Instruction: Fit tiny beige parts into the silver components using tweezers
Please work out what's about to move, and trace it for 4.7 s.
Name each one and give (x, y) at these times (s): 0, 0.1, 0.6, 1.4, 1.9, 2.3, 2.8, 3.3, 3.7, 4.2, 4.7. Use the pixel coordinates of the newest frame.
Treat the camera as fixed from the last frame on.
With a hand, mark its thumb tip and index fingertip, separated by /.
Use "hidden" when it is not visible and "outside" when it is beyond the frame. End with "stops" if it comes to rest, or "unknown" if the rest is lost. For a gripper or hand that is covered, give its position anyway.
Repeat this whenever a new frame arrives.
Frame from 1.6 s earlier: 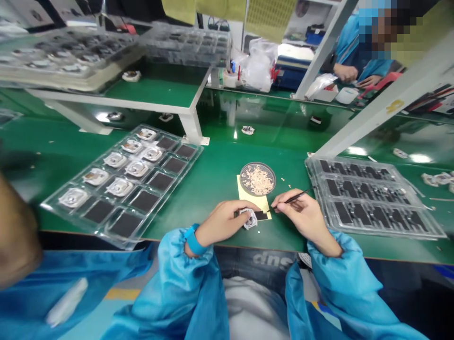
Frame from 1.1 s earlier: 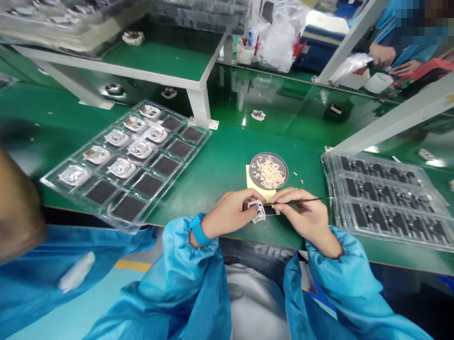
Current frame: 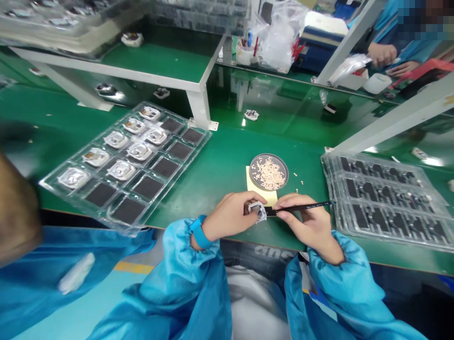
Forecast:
black tweezers: (299, 207) (300, 207) (302, 213) (418, 192) outside (300, 205) (290, 197) (289, 196) (287, 195) (286, 195) (288, 199)
silver-white square component: (258, 212) (258, 211) (259, 213) (260, 211) (261, 201) (263, 198) (265, 197) (268, 198) (269, 201) (268, 203) (266, 207)
small dark circuit board: hidden hidden hidden hidden (416, 181) (271, 204) (264, 197) (265, 197) (266, 201) (265, 203) (264, 205)
left hand: (255, 213)/(265, 205) (256, 213)/(265, 204) (255, 212)/(266, 208) (263, 205)/(256, 203) (258, 198)/(262, 190) (259, 207)/(264, 186) (261, 208)/(263, 183) (264, 204)/(267, 185) (267, 209)/(264, 188) (268, 213)/(266, 190) (267, 215)/(266, 193)
right hand: (279, 214)/(282, 207) (278, 215)/(280, 208) (285, 218)/(287, 218) (402, 193)/(408, 190) (421, 191)/(437, 184) (281, 208)/(282, 209) (270, 201)/(272, 207) (271, 198)/(272, 207) (273, 202)/(274, 194) (272, 202)/(274, 195) (270, 205)/(272, 197)

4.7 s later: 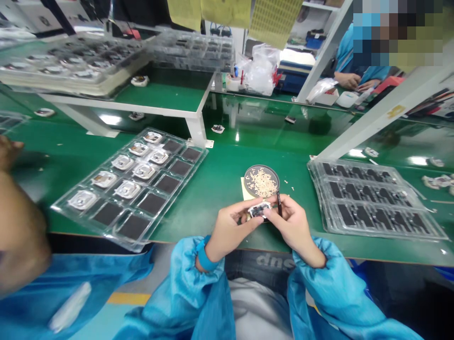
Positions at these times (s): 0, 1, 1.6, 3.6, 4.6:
black tweezers: (279, 204) (280, 199) (274, 211) (317, 193) (295, 197)
silver-white square component: (259, 211) (257, 208) (255, 208) (231, 130) (231, 130)
silver-white square component: (159, 156) (159, 156) (159, 156) (160, 156) (259, 213)
left hand: (262, 220)/(260, 200) (257, 211)/(261, 205) (254, 212)/(260, 209) (162, 159)/(154, 151) (261, 208)/(257, 202)
right hand: (264, 210)/(266, 203) (265, 202)/(266, 196) (265, 214)/(262, 207) (305, 195)/(300, 196) (284, 202)/(284, 201)

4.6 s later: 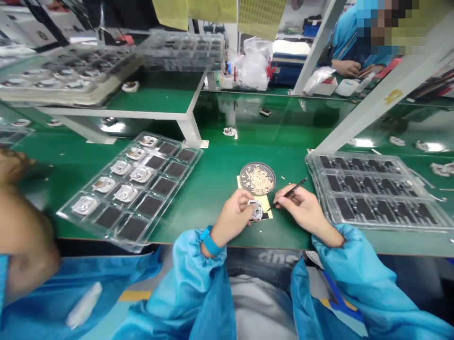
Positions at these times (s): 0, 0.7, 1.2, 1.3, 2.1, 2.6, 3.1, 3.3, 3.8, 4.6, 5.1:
black tweezers: (289, 193) (295, 200) (294, 206) (294, 206) (288, 199) (452, 176) (393, 157) (417, 156) (308, 209) (283, 201) (279, 202)
small dark circuit board: hidden hidden hidden hidden hidden hidden hidden (394, 164) (282, 215) (263, 208) (261, 208)
left hand: (257, 206)/(253, 200) (257, 206)/(253, 201) (258, 206)/(253, 201) (258, 207)/(254, 201) (258, 201)/(256, 197) (259, 208)/(252, 194) (263, 207)/(256, 203) (263, 210)/(258, 203) (259, 205)/(262, 205) (263, 215)/(265, 198) (263, 213)/(263, 197)
right hand: (279, 198)/(280, 197) (280, 205)/(282, 202) (275, 210)/(276, 205) (274, 209)/(274, 204) (279, 204)/(281, 202) (416, 179)/(391, 186) (391, 169)/(397, 166) (399, 164)/(409, 159) (290, 215)/(290, 216) (268, 208)/(272, 219) (265, 207)/(268, 201)

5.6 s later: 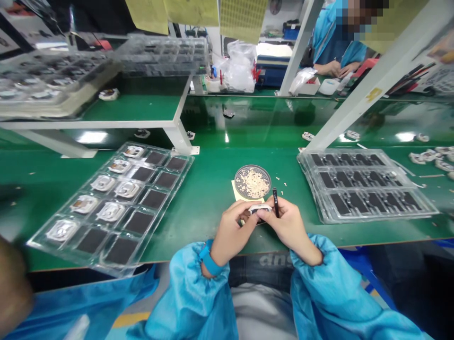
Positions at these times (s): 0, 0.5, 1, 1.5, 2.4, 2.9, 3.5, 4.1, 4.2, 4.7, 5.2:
black tweezers: (276, 203) (277, 198) (269, 210) (274, 181) (297, 189) (294, 194) (280, 197) (301, 196) (301, 199) (292, 206) (294, 203)
silver-white square component: (260, 209) (256, 207) (251, 211) (231, 163) (200, 132) stops
silver-white square component: (127, 188) (127, 188) (127, 188) (127, 188) (127, 192) (124, 194) (243, 214) (250, 212) (251, 213) stops
left hand: (259, 215)/(262, 204) (255, 211)/(260, 202) (252, 212)/(259, 203) (230, 163)/(230, 159) (117, 188)/(115, 190) (135, 191)/(122, 187) (249, 212)/(250, 205) (260, 211)/(251, 206) (258, 211)/(251, 206) (257, 209)/(252, 205) (257, 206)/(252, 204)
right hand: (257, 211)/(262, 212) (260, 203)/(261, 199) (264, 213)/(256, 209) (268, 182)/(265, 182) (289, 198)/(291, 200) (283, 199)/(280, 200) (270, 203)/(271, 201) (285, 201)/(289, 199) (284, 203)/(286, 201) (273, 211)/(273, 208) (275, 210)/(275, 206)

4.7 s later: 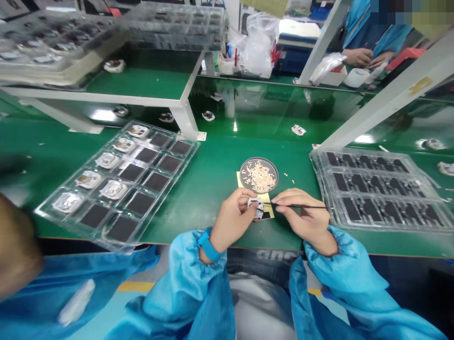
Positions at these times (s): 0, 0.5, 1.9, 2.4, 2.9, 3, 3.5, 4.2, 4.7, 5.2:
black tweezers: (299, 206) (302, 203) outside (431, 176) (352, 196) (316, 212) (282, 200) stops
small dark circuit board: hidden hidden hidden (414, 182) (318, 201) (287, 219) (259, 206) (261, 206) stops
left hand: (260, 204)/(255, 199) (261, 201)/(256, 198) (263, 208)/(255, 190) (268, 209)/(257, 200) (264, 208)/(258, 206) (262, 204)/(258, 204) (254, 204)/(260, 193) (263, 213)/(265, 194) (266, 214)/(264, 194) (264, 215)/(266, 197)
right hand: (277, 208)/(278, 205) (280, 208)/(281, 204) (443, 151)/(434, 155) (412, 185)/(422, 181) (326, 203)/(326, 200) (292, 217)/(294, 216) (264, 206)/(266, 213) (267, 205)/(270, 214) (265, 207)/(270, 199) (264, 207)/(264, 204)

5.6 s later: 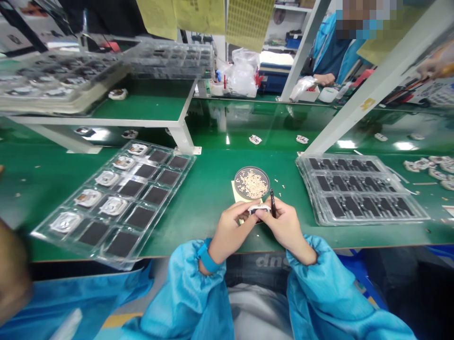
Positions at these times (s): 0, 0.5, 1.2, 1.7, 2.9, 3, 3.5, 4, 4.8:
black tweezers: (273, 204) (276, 201) (264, 195) (267, 173) (272, 171) (274, 170) (280, 173) (278, 178) (276, 175)
silver-white square component: (259, 209) (255, 209) (247, 197) hidden (227, 139) (228, 138) (260, 171) (257, 173) (257, 173)
small dark circuit board: (259, 211) (255, 211) hidden hidden hidden (228, 138) (260, 172) (258, 175) hidden
left hand: (259, 214)/(262, 202) (253, 214)/(259, 203) (250, 202)/(255, 200) (235, 138)/(231, 130) (231, 146)/(226, 137) (236, 145)/(230, 135) (271, 179)/(256, 166) (263, 177)/(251, 171) (263, 176)/(252, 171)
right hand: (255, 210)/(258, 212) (260, 206)/(262, 201) (257, 199)/(254, 194) (262, 174)/(261, 178) (266, 172)/(265, 173) (268, 171)/(266, 172) (271, 171)/(270, 170) (267, 179)/(268, 176) (269, 177)/(269, 177)

